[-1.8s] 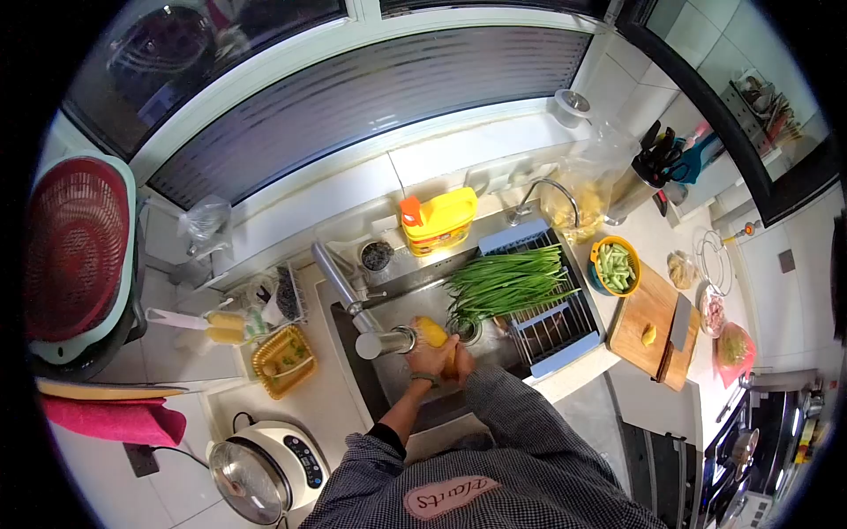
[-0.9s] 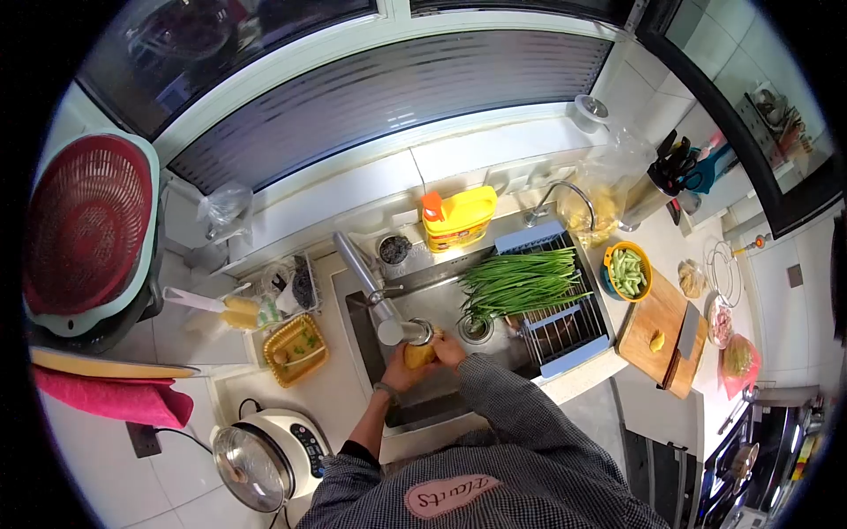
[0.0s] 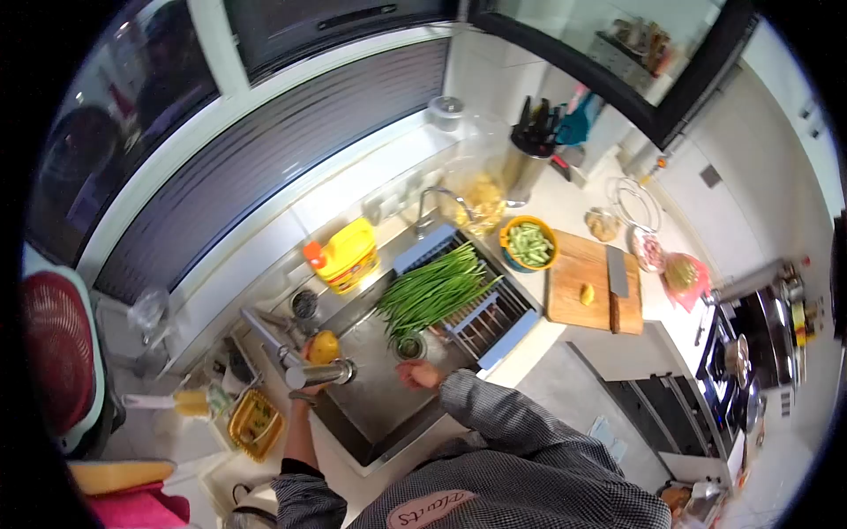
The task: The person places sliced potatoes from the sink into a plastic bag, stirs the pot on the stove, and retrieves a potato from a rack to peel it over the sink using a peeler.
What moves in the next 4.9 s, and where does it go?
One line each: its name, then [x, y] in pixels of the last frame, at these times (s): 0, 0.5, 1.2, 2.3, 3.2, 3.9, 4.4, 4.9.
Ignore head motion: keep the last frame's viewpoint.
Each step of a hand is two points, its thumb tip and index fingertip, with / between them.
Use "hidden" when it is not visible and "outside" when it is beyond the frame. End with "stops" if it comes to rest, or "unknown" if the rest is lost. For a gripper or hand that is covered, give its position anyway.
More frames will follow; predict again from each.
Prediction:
large yellow potato: [323, 350] [357, 381] [378, 402] [396, 380] [398, 386] [399, 409] [395, 396] [395, 398]
cleaver with wooden handle: [617, 278] [617, 278] [618, 271] [617, 263] [412, 416] [416, 394] [421, 428] [418, 416]
left hand: [332, 363]/[316, 337] [367, 390]/[350, 371] [397, 408]/[364, 387] [416, 386]/[378, 363] [419, 398]/[391, 376] [421, 411]/[385, 392] [418, 408]/[387, 389] [424, 415]/[391, 394]
right hand: [398, 367]/[394, 367] [391, 387]/[376, 359] [601, 280]/[608, 275] [602, 289]/[612, 284] [471, 419]/[456, 399] [457, 410]/[452, 398] [481, 420]/[464, 404] [482, 418]/[460, 398]

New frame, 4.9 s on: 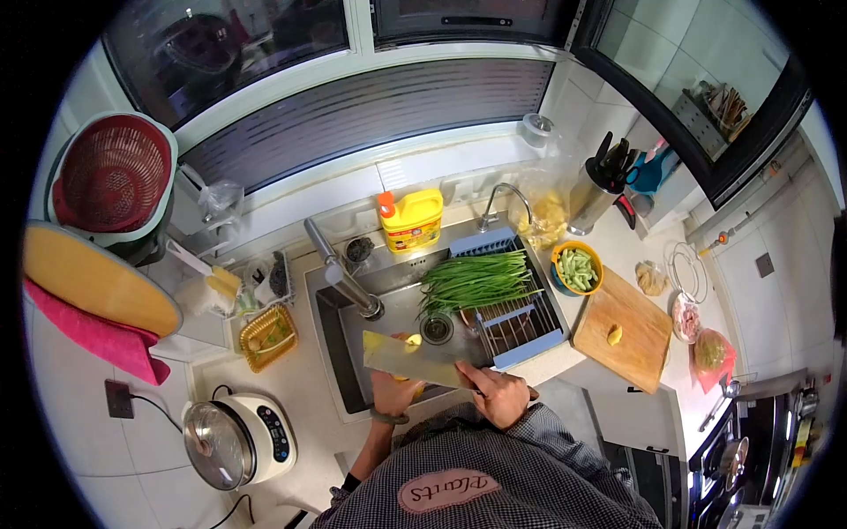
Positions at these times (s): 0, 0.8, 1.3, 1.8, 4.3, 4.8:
large yellow potato: [408, 344] [402, 363] [400, 367] [404, 370] hidden hidden
cleaver with wooden handle: [421, 361] [442, 340] [459, 338] [549, 337] [645, 334] [645, 334]
left hand: [426, 370]/[406, 339] [411, 365]/[395, 339] [386, 362]/[404, 334] [386, 354]/[401, 349] unknown
right hand: [477, 392]/[464, 362] [479, 375]/[476, 353] [499, 356]/[487, 335] [575, 369]/[579, 349] unknown

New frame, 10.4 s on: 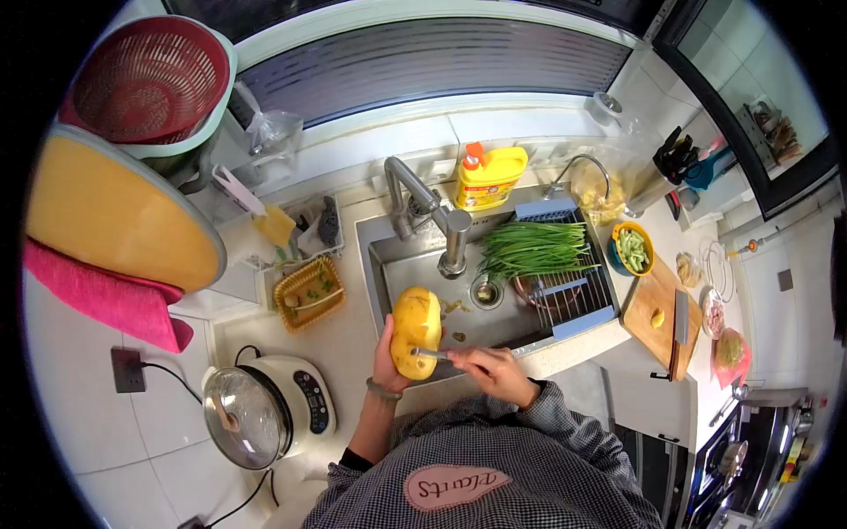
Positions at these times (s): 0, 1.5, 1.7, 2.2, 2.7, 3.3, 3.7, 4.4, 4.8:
large yellow potato: [416, 333] [424, 347] [419, 342] [423, 350] [428, 357] [426, 350] [417, 347] stops
metal vegetable peeler: [431, 353] [460, 308] [431, 345] [459, 308] [455, 314] [446, 319] [450, 308] [436, 334] [419, 367]
left hand: [388, 316]/[426, 310] [400, 328]/[434, 327] [395, 323]/[429, 322] [398, 330]/[435, 331] [403, 334]/[431, 334] [424, 347]/[419, 321] [404, 336]/[424, 327] [384, 326]/[418, 320] [393, 320]/[427, 320]
right hand: [463, 364]/[455, 355] [468, 321]/[464, 315] [453, 348]/[450, 342] [469, 322]/[468, 316] [464, 317]/[462, 312] [459, 326]/[457, 320] [468, 321]/[466, 315] [462, 341]/[459, 333] [448, 374]/[439, 366]

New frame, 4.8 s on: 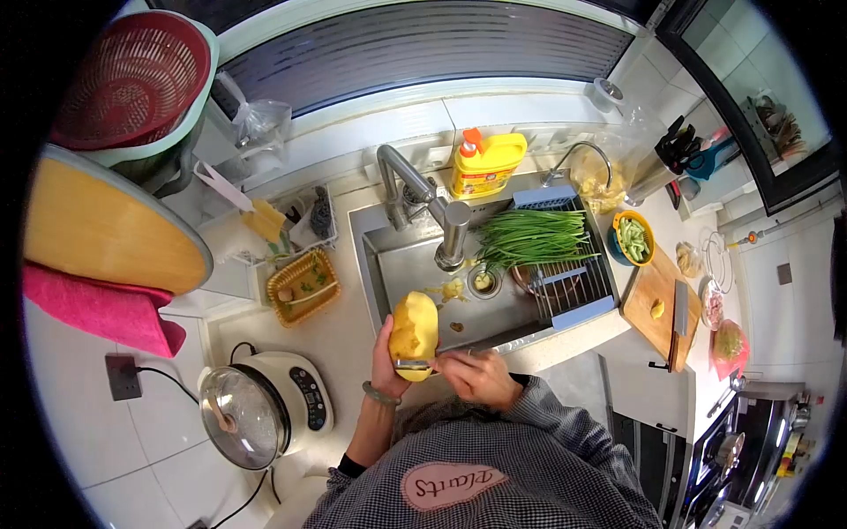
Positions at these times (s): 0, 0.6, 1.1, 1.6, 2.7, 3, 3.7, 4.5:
large yellow potato: [414, 336] [419, 343] [425, 348] [418, 338] [423, 340] [430, 341] [427, 337] [428, 348]
metal vegetable peeler: [417, 365] [458, 306] [441, 317] [427, 356] [429, 344] [462, 305] [435, 336] [440, 327]
left hand: [389, 316]/[425, 315] [394, 323]/[432, 320] [400, 324]/[436, 322] [393, 317]/[428, 314] [400, 316]/[432, 319] [405, 316]/[441, 320] [400, 315]/[432, 315] [406, 321]/[426, 314]
right hand: [448, 371]/[438, 363] [474, 318]/[474, 314] [464, 331]/[458, 323] [455, 357]/[450, 353] [455, 355]/[451, 349] [472, 320]/[471, 316] [460, 345]/[457, 337] [461, 342]/[453, 336]

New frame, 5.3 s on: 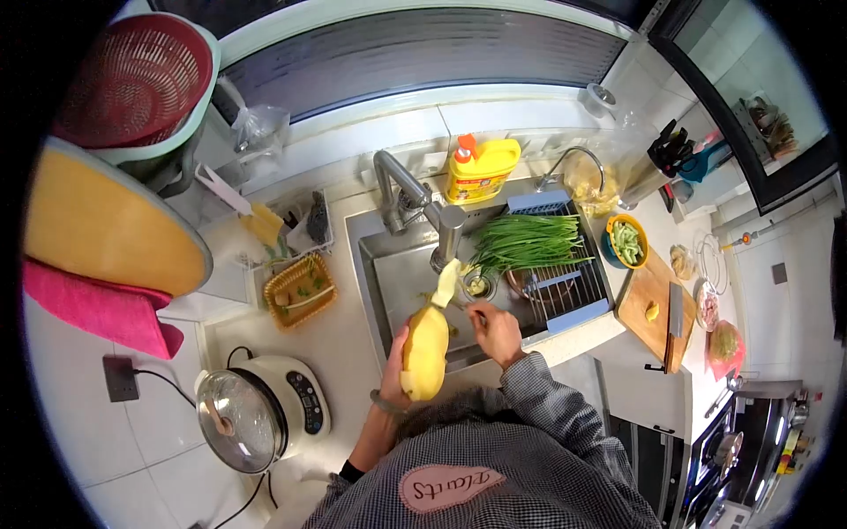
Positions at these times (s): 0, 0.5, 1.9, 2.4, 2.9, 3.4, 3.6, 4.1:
metal vegetable peeler: [459, 305] [443, 301] [444, 318] [432, 347] [464, 304] [422, 349] [440, 311] [428, 350]
left hand: [404, 329]/[429, 323] [432, 362]/[423, 325] [405, 328]/[420, 321] [391, 317]/[422, 322] [386, 322]/[419, 330] [390, 320]/[418, 321] [405, 334]/[429, 336] [395, 327]/[406, 315]
right hand: [472, 315]/[470, 308] [462, 318]/[462, 310] [444, 333]/[447, 312] [460, 362]/[449, 350] [477, 325]/[475, 310] [453, 360]/[442, 351] [461, 327]/[456, 319] [455, 354]/[451, 348]

